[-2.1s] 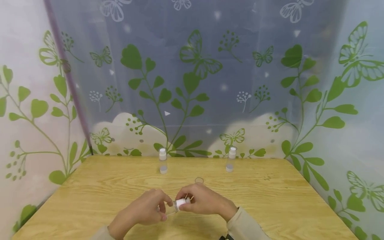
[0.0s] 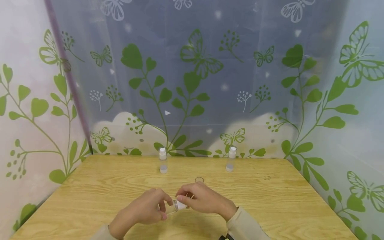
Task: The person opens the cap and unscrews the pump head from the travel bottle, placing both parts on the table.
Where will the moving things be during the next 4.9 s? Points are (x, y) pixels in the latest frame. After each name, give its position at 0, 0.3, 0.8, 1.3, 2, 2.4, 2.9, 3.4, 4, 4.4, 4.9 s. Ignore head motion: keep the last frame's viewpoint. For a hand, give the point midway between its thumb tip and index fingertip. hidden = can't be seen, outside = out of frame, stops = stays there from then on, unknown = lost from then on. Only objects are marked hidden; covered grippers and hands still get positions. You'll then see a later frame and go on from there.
right hand: (177, 195) (177, 197) (178, 201) (180, 203) (179, 201) (177, 198) (178, 198) (178, 201) (178, 200) (177, 200) (179, 197)

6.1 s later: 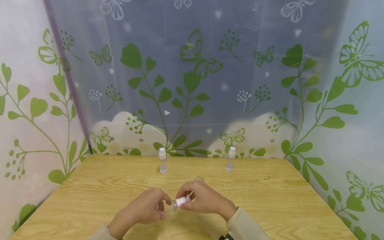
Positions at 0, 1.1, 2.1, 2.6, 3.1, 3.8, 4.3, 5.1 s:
white pump head: (182, 201) (208, 181) (224, 175) (226, 180) (228, 184) (228, 189) stops
right hand: (179, 199) (203, 181) (217, 174) (220, 181) (223, 182) (223, 185) (222, 185) (220, 185)

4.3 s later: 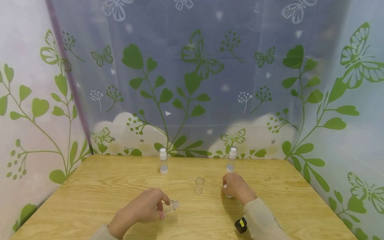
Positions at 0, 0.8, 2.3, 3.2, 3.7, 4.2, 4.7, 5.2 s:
clear travel bottle body: (168, 208) (168, 208) (168, 209) (169, 207) (167, 201) (161, 193) (158, 189) (168, 185)
left hand: (168, 207) (169, 208) (169, 208) (168, 206) (169, 202) (165, 193) (164, 187) (171, 182)

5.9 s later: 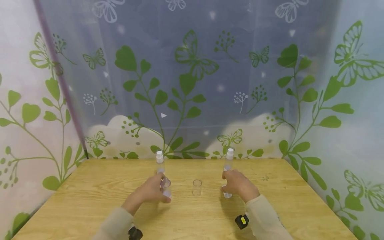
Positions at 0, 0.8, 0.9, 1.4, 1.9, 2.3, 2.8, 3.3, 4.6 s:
capped clear travel bottle with white pump: (160, 163) (160, 163) (161, 163) (157, 164) (144, 166) (144, 166) (150, 168) (166, 183) (176, 197)
left hand: (169, 187) (161, 167) (162, 168) (161, 168) (149, 173) (148, 172) (153, 177) (165, 192) (172, 204)
right hand: (221, 182) (222, 181) (222, 181) (222, 181) (218, 181) (216, 182) (216, 184) (215, 185) (203, 184)

